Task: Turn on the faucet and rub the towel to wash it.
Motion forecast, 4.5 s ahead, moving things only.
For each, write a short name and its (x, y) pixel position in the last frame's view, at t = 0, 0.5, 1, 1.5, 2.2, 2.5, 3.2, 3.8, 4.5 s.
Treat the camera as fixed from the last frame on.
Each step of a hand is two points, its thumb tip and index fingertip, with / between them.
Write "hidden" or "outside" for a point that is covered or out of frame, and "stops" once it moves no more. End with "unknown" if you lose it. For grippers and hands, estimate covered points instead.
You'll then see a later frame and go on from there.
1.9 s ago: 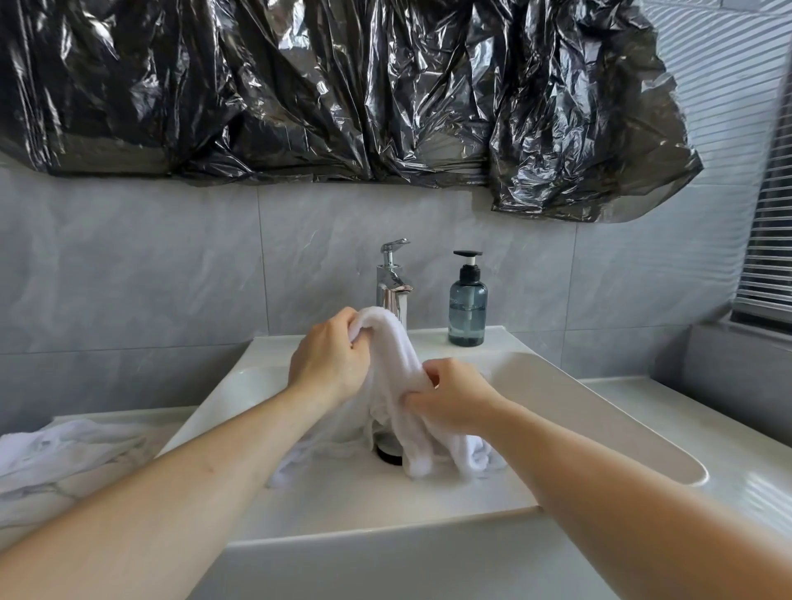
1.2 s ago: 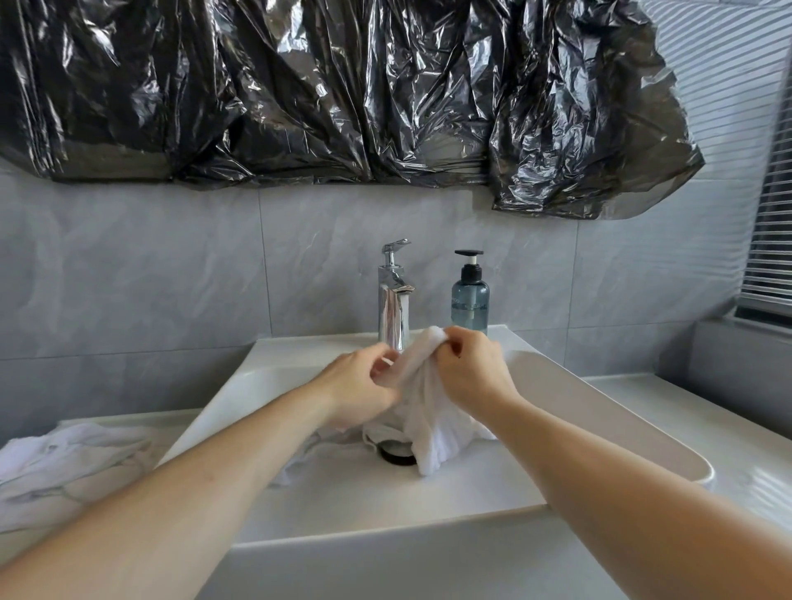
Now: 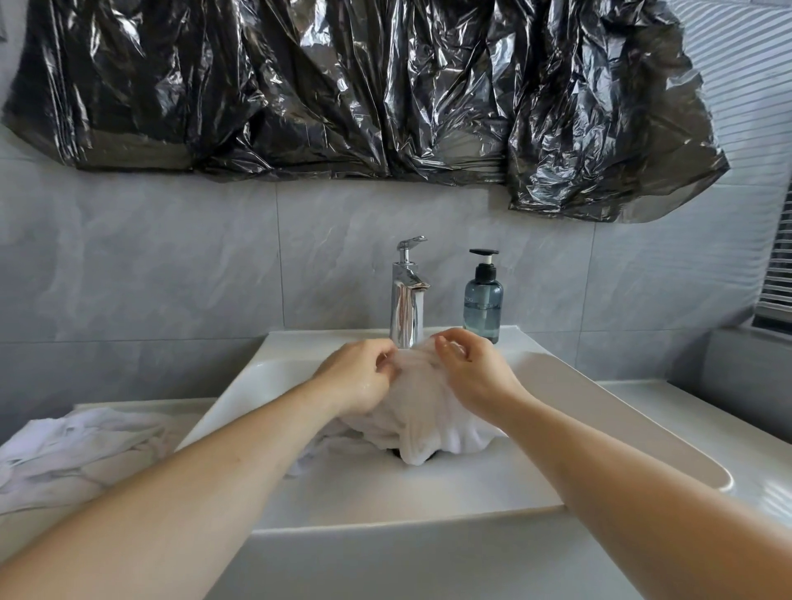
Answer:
white towel with orange lettering: (415, 406) (399, 394) (406, 411) (403, 418) (402, 408) (411, 411) (392, 417) (378, 399) (394, 416)
left hand: (394, 361)/(394, 366) (357, 323)/(343, 342) (381, 332)/(380, 350) (409, 370)/(412, 369) (379, 350)/(374, 344) (397, 351)/(393, 369) (408, 388)/(414, 365) (376, 322)/(356, 351) (415, 391)/(408, 368)
right hand: (440, 335)/(431, 345) (444, 341)/(438, 350) (416, 373)/(428, 337) (437, 353)/(442, 364) (444, 343)/(447, 361) (433, 345)/(437, 354) (422, 350)/(423, 340) (438, 341)/(434, 351) (443, 354)/(424, 340)

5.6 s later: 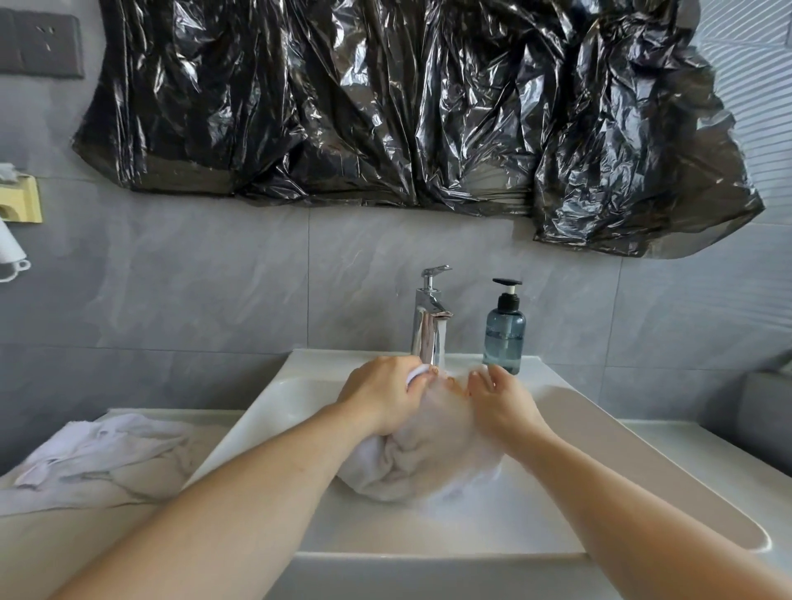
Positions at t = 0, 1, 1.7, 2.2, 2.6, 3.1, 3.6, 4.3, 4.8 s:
white towel with orange lettering: (424, 442) (442, 434) (420, 437) (412, 422) (429, 425) (433, 423) (446, 415) (431, 438) (447, 427)
left hand: (429, 371)/(411, 389) (431, 406)/(423, 414) (434, 409)/(424, 397) (385, 369)/(408, 355) (434, 395)/(402, 372) (398, 380)/(400, 382) (432, 409)/(419, 360) (421, 367)/(417, 377) (445, 430)/(428, 411)
right hand: (469, 370)/(478, 394) (462, 364)/(468, 360) (462, 380)/(447, 376) (422, 428)/(458, 364) (497, 386)/(474, 378) (451, 416)/(452, 381) (488, 384)/(479, 387) (433, 432)/(465, 377) (482, 369)/(479, 380)

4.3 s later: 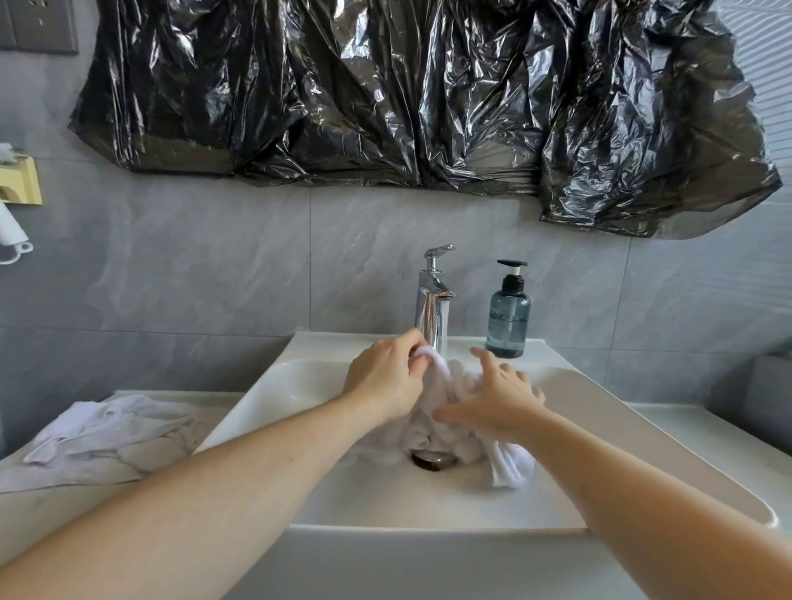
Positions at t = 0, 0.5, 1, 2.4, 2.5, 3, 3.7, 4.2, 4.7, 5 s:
white towel with orange lettering: (433, 418) (449, 407) (461, 424) (478, 437) (477, 434) (470, 435) (473, 413) (445, 433) (457, 410) (440, 379)
left hand: (423, 348)/(419, 357) (447, 409)/(431, 392) (408, 350)/(418, 353) (409, 383)/(421, 338) (432, 396)/(438, 333) (413, 365)/(426, 340) (387, 369)/(411, 348) (390, 423)/(391, 408) (408, 398)/(410, 400) (371, 335)/(385, 351)
right hand: (435, 412)/(468, 358) (485, 350)/(482, 361) (434, 404)/(462, 369) (463, 373)/(453, 372) (472, 367)/(460, 360) (448, 392)/(435, 349) (493, 373)/(471, 346) (448, 466)/(455, 393) (472, 383)/(462, 364) (482, 370)/(449, 335)

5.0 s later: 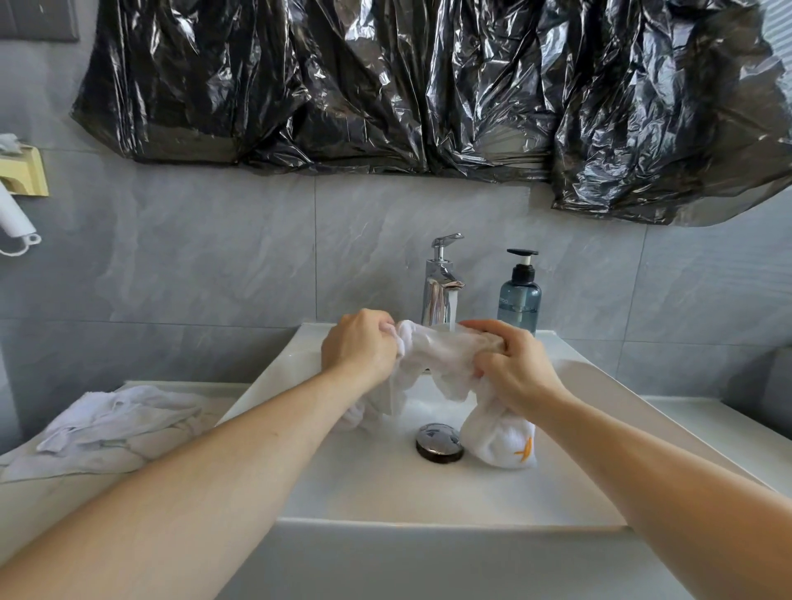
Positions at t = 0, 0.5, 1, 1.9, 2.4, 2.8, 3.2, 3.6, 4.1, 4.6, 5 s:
white towel with orange lettering: (448, 371) (446, 376) (432, 384) (429, 401) (420, 386) (429, 402) (427, 399) (433, 402) (425, 409) (413, 395) (412, 396)
left hand: (377, 326)/(392, 342) (451, 387)/(437, 347) (387, 329)/(404, 318) (406, 363)/(419, 360) (379, 314)/(385, 331) (420, 365)/(418, 353) (421, 376)/(417, 366) (367, 298)/(378, 314) (465, 413)/(444, 362) (412, 318)/(419, 318) (416, 321)/(409, 341)
right hand: (491, 362)/(457, 327) (468, 361)/(458, 319) (477, 370)/(485, 386) (467, 338)/(466, 332) (465, 354)/(466, 368) (471, 333)/(462, 345) (449, 369)/(450, 324) (477, 321)/(458, 334) (479, 348)/(464, 334) (460, 364)/(477, 348) (467, 342)/(489, 355)

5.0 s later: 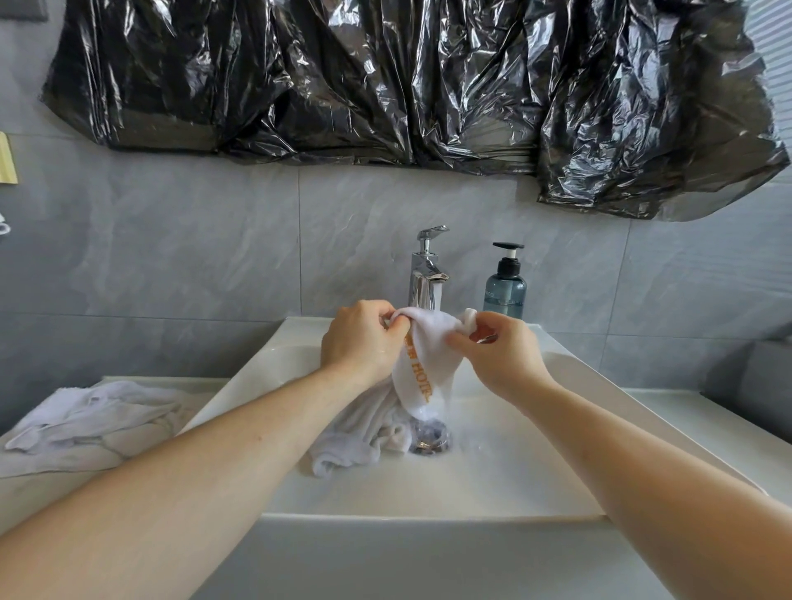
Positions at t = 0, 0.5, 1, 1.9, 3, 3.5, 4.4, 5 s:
white towel with orange lettering: (396, 390) (392, 405) (398, 385) (420, 392) (438, 384) (415, 381) (406, 394) (416, 395)
left hand: (400, 313)/(393, 334) (449, 351)/(423, 325) (398, 337)/(401, 348) (417, 386)/(395, 394) (428, 402)/(407, 387) (387, 321)/(383, 327) (423, 356)/(414, 374) (438, 324)/(446, 315)
right hand: (451, 335)/(474, 348) (461, 333)/(450, 338) (493, 343)/(479, 325) (482, 338)/(473, 317) (485, 326)/(485, 326) (452, 372)/(436, 347) (471, 337)/(444, 324) (450, 346)/(441, 341)

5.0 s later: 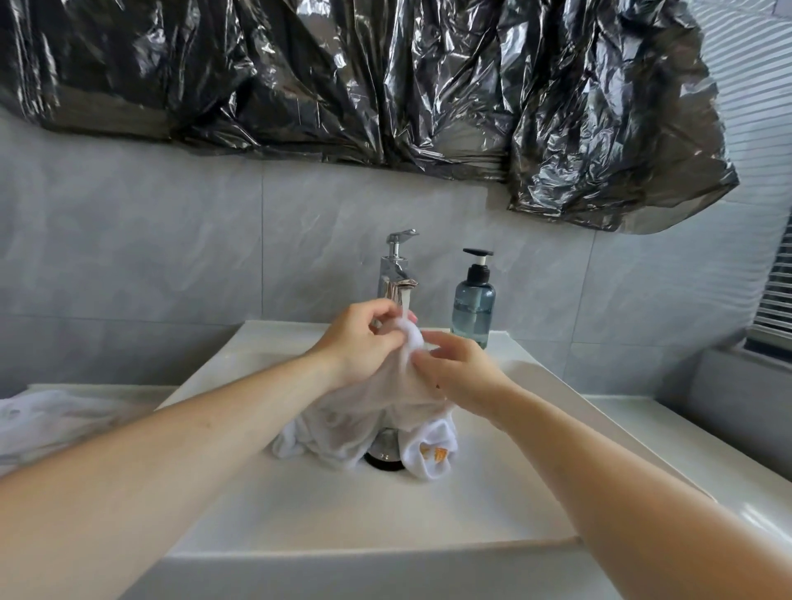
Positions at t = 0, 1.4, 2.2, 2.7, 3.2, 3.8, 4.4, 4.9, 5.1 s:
white towel with orange lettering: (381, 406) (409, 389) (426, 390) (432, 390) (439, 386) (443, 379) (435, 381) (442, 385) (445, 389)
left hand: (405, 332)/(414, 322) (393, 389)/(393, 372) (423, 396)/(418, 368) (390, 338)/(397, 337) (392, 330)/(385, 339) (440, 376)/(407, 351) (405, 315)/(417, 334) (396, 326)/(394, 344) (395, 318)/(386, 338)
right hand: (417, 355)/(408, 348) (476, 314)/(473, 329) (440, 337)/(434, 340) (397, 370)/(434, 351) (453, 329)/(449, 335) (464, 313)/(461, 319) (452, 321)/(442, 334) (454, 329)/(435, 337) (462, 336)/(442, 336)

